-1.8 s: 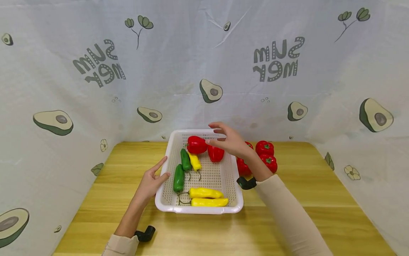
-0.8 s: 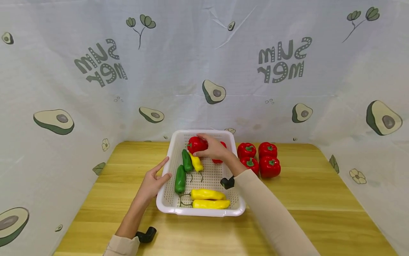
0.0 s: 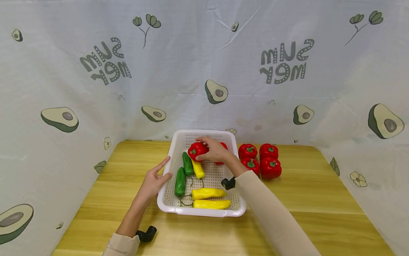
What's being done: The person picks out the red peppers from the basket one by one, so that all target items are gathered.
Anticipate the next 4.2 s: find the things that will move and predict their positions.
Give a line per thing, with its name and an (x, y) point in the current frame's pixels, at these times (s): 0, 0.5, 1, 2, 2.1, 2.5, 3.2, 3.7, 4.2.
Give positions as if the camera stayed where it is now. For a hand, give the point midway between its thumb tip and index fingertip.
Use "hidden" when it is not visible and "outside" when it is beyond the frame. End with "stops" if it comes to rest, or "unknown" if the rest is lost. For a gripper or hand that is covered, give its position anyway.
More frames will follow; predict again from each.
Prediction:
red bell pepper: (197, 151) (198, 151) (199, 149) (219, 147) (222, 147) (239, 154) (256, 170) (256, 178) (255, 184)
right hand: (203, 150) (204, 150) (204, 148) (227, 145) (231, 145) (246, 152) (264, 168) (266, 177) (263, 183)

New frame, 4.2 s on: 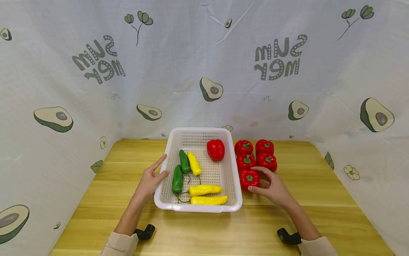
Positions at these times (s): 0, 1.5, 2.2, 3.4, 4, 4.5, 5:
red bell pepper: (215, 149) (215, 149) (215, 149) (214, 151) (208, 152) stops
right hand: (259, 179) (253, 155) (227, 138) (214, 140) (211, 147) (212, 146) (211, 150)

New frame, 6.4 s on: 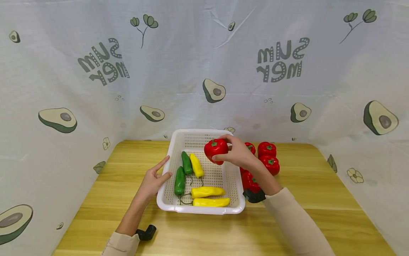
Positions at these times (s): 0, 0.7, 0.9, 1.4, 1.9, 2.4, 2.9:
red bell pepper: (216, 151) (240, 153) (248, 155) (268, 161) (280, 173) (278, 179) (275, 183)
right hand: (224, 149) (251, 153) (259, 154) (282, 161) (294, 173) (292, 180) (289, 184)

